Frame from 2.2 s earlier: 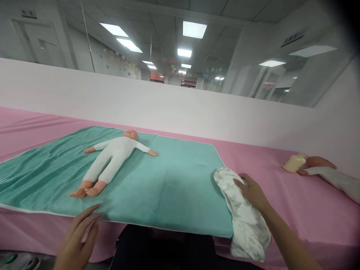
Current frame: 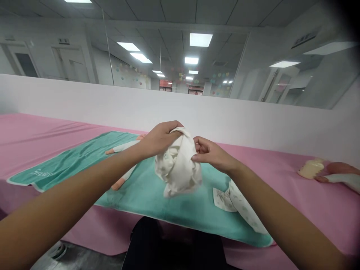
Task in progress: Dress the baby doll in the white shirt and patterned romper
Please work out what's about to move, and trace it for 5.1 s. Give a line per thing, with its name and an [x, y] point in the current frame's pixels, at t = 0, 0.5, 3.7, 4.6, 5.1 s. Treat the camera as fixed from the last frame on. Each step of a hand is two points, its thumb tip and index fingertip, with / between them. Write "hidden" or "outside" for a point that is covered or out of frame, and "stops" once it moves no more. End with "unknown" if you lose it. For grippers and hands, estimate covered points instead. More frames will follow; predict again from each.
baby doll with white cloth body: [127, 173] [127, 173] [188, 168] [182, 172] [182, 172]
white baby shirt: [180, 164] [172, 182] [162, 162] [162, 168] [161, 166]
right hand: [194, 159]/[191, 151] [204, 168]/[215, 168] [198, 162]/[191, 165] [166, 163]/[168, 161] [167, 156]/[168, 155]

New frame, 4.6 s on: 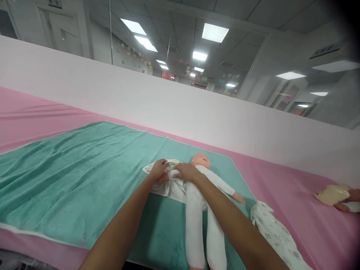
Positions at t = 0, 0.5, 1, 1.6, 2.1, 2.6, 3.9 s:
baby doll with white cloth body: [198, 194] [198, 194] [198, 188] [196, 185] [195, 186] hidden [200, 188]
white baby shirt: [170, 184] [170, 183] [176, 183] [191, 182] [173, 174] [200, 175] [180, 170]
left hand: [169, 163]/[168, 165] [176, 162]/[176, 165] [175, 162]/[175, 169] [199, 164]/[193, 166] [187, 174]/[180, 172] [203, 150]/[201, 149] [184, 145]/[181, 150]
right hand: [174, 176]/[176, 172] [176, 167]/[177, 165] [214, 183]/[210, 188] [208, 181]/[201, 176] [208, 182]/[201, 176] unknown

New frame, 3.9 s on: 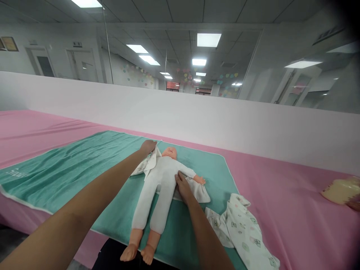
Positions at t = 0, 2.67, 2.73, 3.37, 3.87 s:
baby doll with white cloth body: [163, 177] [155, 167] [156, 167] [155, 182] [155, 182]
white baby shirt: [150, 163] [187, 179] [188, 181] [171, 166] [166, 169]
left hand: [158, 143]/[156, 147] [185, 170]/[183, 167] [187, 170]/[185, 166] [172, 155]/[173, 155] [169, 155]/[168, 153]
right hand: [177, 175]/[176, 170] [206, 170]/[204, 172] [205, 170]/[204, 171] [173, 180]/[170, 174] [168, 183]/[169, 180]

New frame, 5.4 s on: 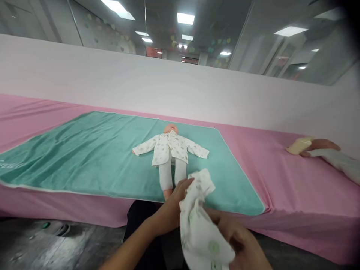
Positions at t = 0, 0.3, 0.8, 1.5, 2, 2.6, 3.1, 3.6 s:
patterned romper pants: [201, 225] [173, 232] [171, 236] outside [182, 239] [172, 201] [176, 214] [176, 260]
left hand: [195, 210]/[194, 182] [166, 205]/[161, 194] [156, 223]/[171, 208] outside [135, 232]/[140, 216] [155, 169]/[153, 174] [174, 212]/[174, 199] [177, 209]/[176, 209]

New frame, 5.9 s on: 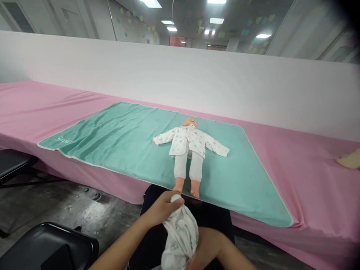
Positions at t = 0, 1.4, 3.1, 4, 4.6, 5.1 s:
patterned romper pants: [180, 235] [195, 194] [189, 169] stops
left hand: [184, 200]/[176, 209] [205, 189]/[204, 182] [189, 142]/[185, 147] [200, 142]/[199, 146] [191, 146]/[194, 146] [190, 149]/[193, 147]
right hand: [178, 268]/[169, 249] [213, 185]/[212, 182] [214, 159]/[210, 156] [204, 148]/[197, 147] [198, 149]/[191, 147] [199, 150]/[190, 150]

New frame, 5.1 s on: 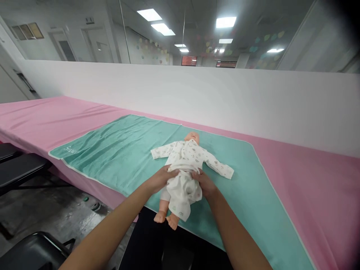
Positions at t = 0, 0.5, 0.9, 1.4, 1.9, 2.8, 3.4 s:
patterned romper pants: [182, 191] [182, 188] [182, 193] [177, 191] [167, 211] [175, 195] [176, 194]
left hand: [179, 173]/[185, 169] [181, 164]/[185, 168] [180, 195]/[177, 164] [169, 184]/[169, 180] [154, 224]/[157, 210] [157, 181]/[162, 169] [148, 154]/[148, 154]

